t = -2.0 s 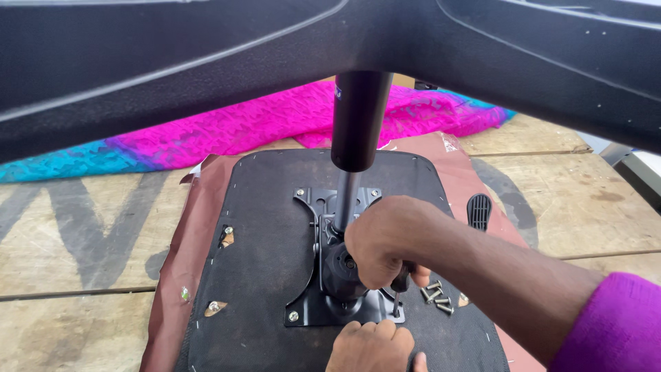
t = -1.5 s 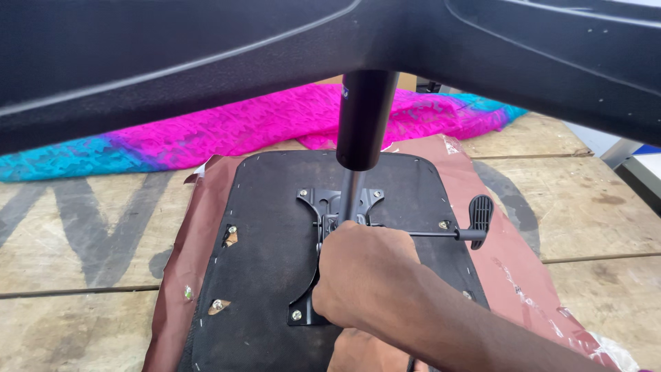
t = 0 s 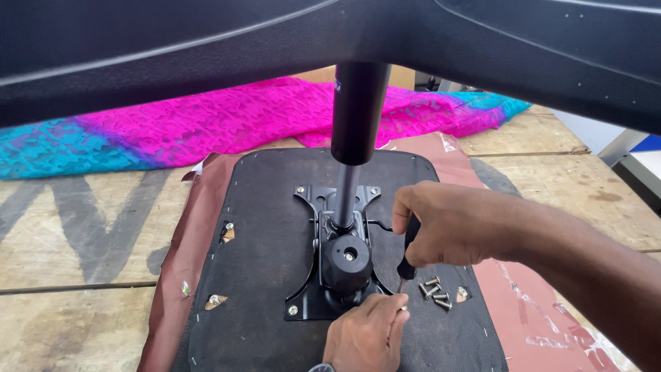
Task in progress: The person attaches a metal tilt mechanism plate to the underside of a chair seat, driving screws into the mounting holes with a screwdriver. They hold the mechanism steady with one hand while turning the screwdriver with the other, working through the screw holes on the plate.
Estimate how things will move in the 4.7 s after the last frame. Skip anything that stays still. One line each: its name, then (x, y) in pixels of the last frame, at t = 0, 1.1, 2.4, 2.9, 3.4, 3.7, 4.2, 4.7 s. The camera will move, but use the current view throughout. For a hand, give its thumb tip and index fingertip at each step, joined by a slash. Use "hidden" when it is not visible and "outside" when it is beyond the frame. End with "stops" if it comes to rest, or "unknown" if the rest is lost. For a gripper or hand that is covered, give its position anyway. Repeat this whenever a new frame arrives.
black-handled screwdriver: (407, 266) (441, 273) (432, 262) (432, 258) (432, 257) (417, 271) (431, 261) (440, 253)
silver screw: (404, 308) hidden (397, 302) (399, 299) (399, 301) (398, 306) (396, 316) (390, 304)
left hand: (405, 311)/(401, 297) (406, 317)/(395, 307) (408, 311)/(391, 311) (399, 305)/(391, 306) (405, 313)/(392, 304) (402, 306)/(389, 307) (394, 327)/(389, 303) (391, 310)/(386, 302)
right hand: (419, 263)/(411, 234) (443, 255)/(455, 241) (422, 235)/(459, 239) (449, 243)/(443, 227) (441, 235)/(444, 226) (433, 241)/(440, 238) (446, 234)/(455, 232) (453, 224)/(465, 221)

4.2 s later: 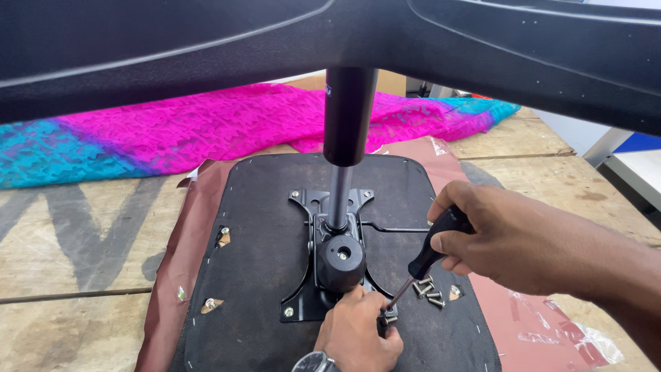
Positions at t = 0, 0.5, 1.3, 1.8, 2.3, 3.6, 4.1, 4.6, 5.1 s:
left hand: (389, 330)/(384, 306) (386, 313)/(381, 306) (398, 316)/(387, 316) stops
right hand: (436, 236)/(446, 234) (443, 226)/(455, 224) (438, 246)/(452, 245) (425, 232)/(461, 250) (446, 251)/(454, 236) (430, 236)/(458, 242) (411, 228)/(463, 251) (415, 232)/(472, 261) (410, 249)/(461, 269)

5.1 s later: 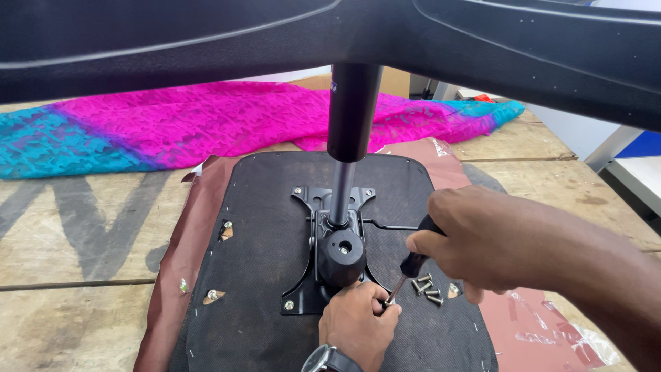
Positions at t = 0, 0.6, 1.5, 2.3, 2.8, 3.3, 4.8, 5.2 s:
black-handled screwdriver: (414, 261) (415, 261) (419, 257) (415, 259) (408, 273) (422, 264) (412, 264) (424, 268)
right hand: (410, 241)/(459, 261) (427, 250)/(452, 244) (415, 223)/(453, 253) (407, 233)/(454, 261) (432, 277)/(421, 249) (421, 235)/(482, 275) (417, 246)/(450, 257) (431, 265)/(419, 238)

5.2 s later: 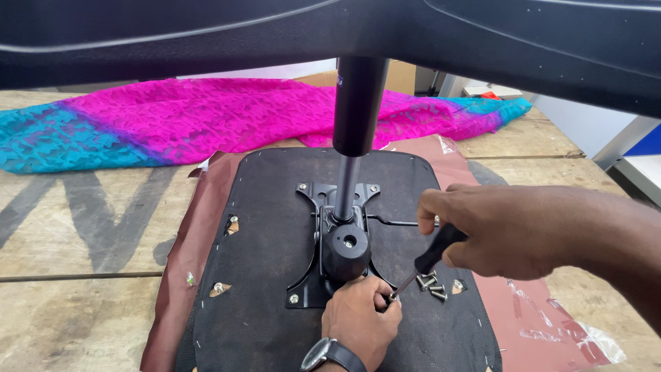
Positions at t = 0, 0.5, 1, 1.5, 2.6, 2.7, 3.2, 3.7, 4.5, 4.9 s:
black-handled screwdriver: (429, 259) (413, 253) (421, 259) (417, 258) (422, 255) (423, 257) (419, 268) (402, 260) (411, 250) (406, 244)
right hand: (436, 257)/(424, 230) (410, 232)/(456, 254) (440, 262)/(427, 234) (425, 245)/(460, 267) (426, 239)/(481, 263) (428, 239)/(485, 268) (431, 268)/(437, 255) (401, 245)/(427, 246) (409, 232)/(447, 248) (421, 242)/(423, 219)

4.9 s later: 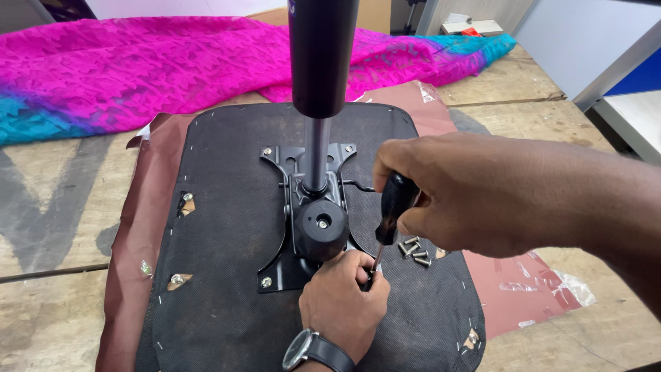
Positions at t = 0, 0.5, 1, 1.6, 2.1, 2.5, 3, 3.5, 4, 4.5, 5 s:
black-handled screwdriver: (387, 228) (393, 225) (404, 242) (403, 239) (398, 240) (405, 245) (401, 238) (395, 235) (393, 238) (396, 242) (388, 230)
right hand: (405, 228)/(406, 197) (392, 202)/(448, 219) (407, 223)/(468, 244) (429, 241)/(449, 220) (417, 239)/(451, 241) (410, 229)/(464, 255) (436, 238)/(456, 221) (414, 234)/(459, 224) (409, 232)/(463, 258) (429, 247)/(415, 212) (400, 219)/(454, 230)

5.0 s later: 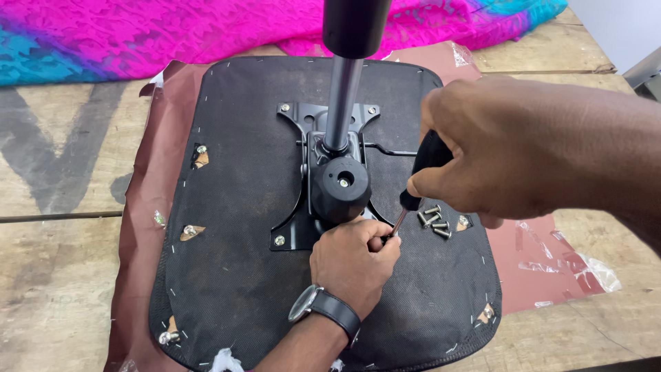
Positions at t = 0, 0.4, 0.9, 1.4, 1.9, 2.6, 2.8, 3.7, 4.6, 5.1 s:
black-handled screwdriver: (413, 194) (426, 194) (433, 204) (422, 193) (438, 203) (433, 195) (432, 191) (427, 198) (421, 195) (429, 206)
right hand: (427, 183)/(485, 196) (482, 183)/(468, 180) (460, 211)/(456, 176) (428, 170)/(490, 212) (455, 190)/(463, 170) (439, 141)/(484, 181) (442, 184)/(460, 162) (433, 164)/(500, 208) (431, 170)/(504, 207) (464, 211)/(461, 185)

